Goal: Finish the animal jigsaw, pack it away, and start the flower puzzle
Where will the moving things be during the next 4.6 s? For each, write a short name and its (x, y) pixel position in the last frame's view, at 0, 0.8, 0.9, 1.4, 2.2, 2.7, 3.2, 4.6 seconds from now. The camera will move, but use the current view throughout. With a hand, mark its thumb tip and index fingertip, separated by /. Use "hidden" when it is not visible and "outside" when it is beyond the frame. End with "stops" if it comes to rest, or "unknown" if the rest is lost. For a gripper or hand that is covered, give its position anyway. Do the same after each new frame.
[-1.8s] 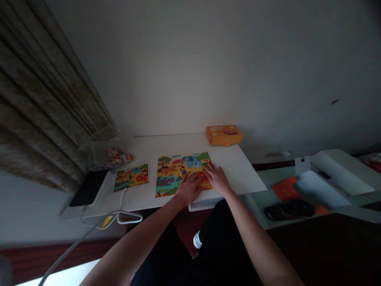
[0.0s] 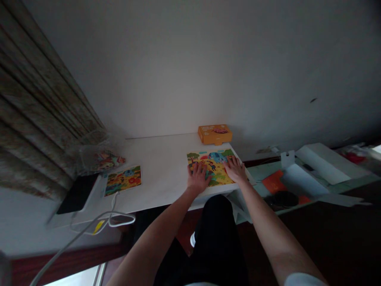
animal jigsaw puzzle: (214, 168) (215, 169) (215, 168) (215, 168) (185, 172) (177, 176) (178, 179) (177, 183)
left hand: (210, 176)/(207, 166) (194, 185)/(194, 175) (193, 185)/(194, 175) (193, 185)/(194, 175) (162, 170)/(159, 163) (168, 161)/(165, 157) (168, 158)/(162, 157) (175, 164)/(172, 156)
right hand: (223, 163)/(227, 157) (222, 163)/(228, 156) (222, 162)/(228, 156) (223, 163)/(231, 157) (195, 167)/(205, 161) (184, 160)/(187, 154) (180, 156)/(187, 154) (174, 157)/(177, 156)

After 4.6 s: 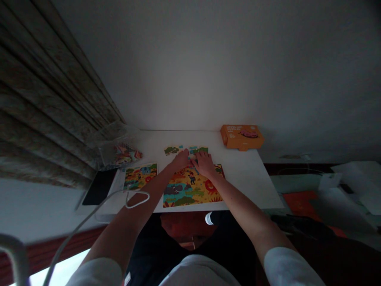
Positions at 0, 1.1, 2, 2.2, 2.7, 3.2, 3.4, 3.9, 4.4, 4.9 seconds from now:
left hand: (192, 165)/(189, 156) (181, 147)/(180, 141) (188, 161)/(189, 153) (183, 154)/(186, 151) (185, 172)/(180, 165) (185, 166)/(179, 172) (184, 165)/(180, 170) (184, 167)/(179, 169) (182, 152)/(180, 156) (177, 167)/(174, 161)
right hand: (192, 159)/(195, 156) (189, 155)/(189, 145) (199, 160)/(196, 154) (202, 159)/(199, 155) (204, 171)/(209, 166) (204, 161)/(208, 166) (204, 154)/(207, 160) (192, 158)/(193, 153) (179, 184)/(186, 165) (178, 189)/(180, 178)

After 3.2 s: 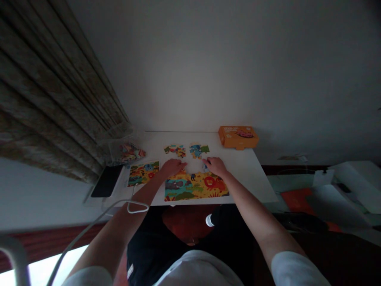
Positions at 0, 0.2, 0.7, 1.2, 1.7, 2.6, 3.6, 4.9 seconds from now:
animal jigsaw puzzle: (195, 185) (195, 185) (193, 186) (197, 186) (197, 186) (197, 186) (197, 186) (207, 185)
left hand: (186, 163)/(180, 169) (184, 162)/(180, 168) (184, 164)/(180, 166) (183, 150)/(181, 154) (178, 165)/(175, 159) (177, 162)/(175, 151) (175, 182)/(175, 176) (206, 178)/(199, 171)
right hand: (203, 159)/(207, 164) (203, 152)/(206, 159) (192, 155)/(193, 151) (179, 179)/(186, 163) (178, 185)/(180, 174) (193, 157)/(193, 150) (181, 179)/(181, 171) (207, 174)/(209, 172)

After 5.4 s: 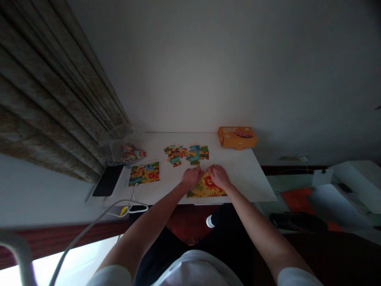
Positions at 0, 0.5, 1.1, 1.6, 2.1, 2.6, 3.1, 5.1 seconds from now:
animal jigsaw puzzle: (207, 185) (206, 190) (206, 190) (206, 190) (205, 187) (202, 182) (189, 157) (189, 156)
left hand: (204, 172)/(199, 173) (196, 163)/(196, 167) (183, 152)/(182, 150) (195, 173)/(194, 166) (203, 192)/(198, 179) (197, 182)/(194, 179) (183, 159)/(181, 153) unknown
right hand: (207, 168)/(208, 173) (204, 158)/(207, 169) (190, 144)/(195, 146) (204, 160)/(204, 157) (208, 190)/(209, 182) (203, 179)/(206, 177) (202, 157)/(203, 155) (194, 164)/(196, 156)

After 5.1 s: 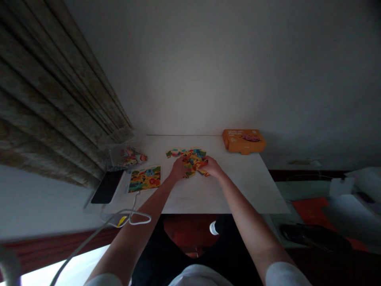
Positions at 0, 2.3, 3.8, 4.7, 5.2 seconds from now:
clear plastic bag: (120, 141) (127, 137) (180, 165) (187, 180) (189, 189)
handful of jigsaw pieces: (196, 167) (206, 171) (174, 166) (177, 184) (178, 185)
right hand: (198, 169)/(200, 161) (205, 168)/(206, 166) (174, 165)/(174, 162) (203, 182)/(201, 184) (195, 160)/(200, 147)

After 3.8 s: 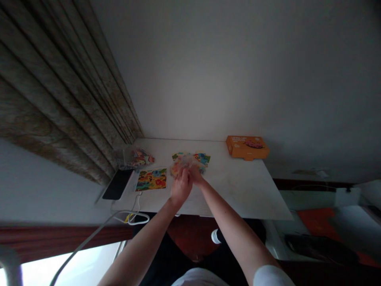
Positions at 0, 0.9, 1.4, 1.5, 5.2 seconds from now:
animal jigsaw puzzle: (195, 158) (195, 158) (195, 160) (193, 159) (184, 156)
clear plastic bag: (186, 167) (192, 182) (193, 190) stops
handful of jigsaw pieces: (180, 168) (183, 185) stops
left hand: (188, 175)/(191, 172) (212, 202)/(212, 191) (180, 160)/(179, 152) (183, 162)/(181, 152) (182, 156)/(177, 156)
right hand: (180, 166)/(180, 164) (207, 184)/(205, 186) (199, 163)/(205, 152) (194, 163)/(202, 152) (190, 162)/(188, 156)

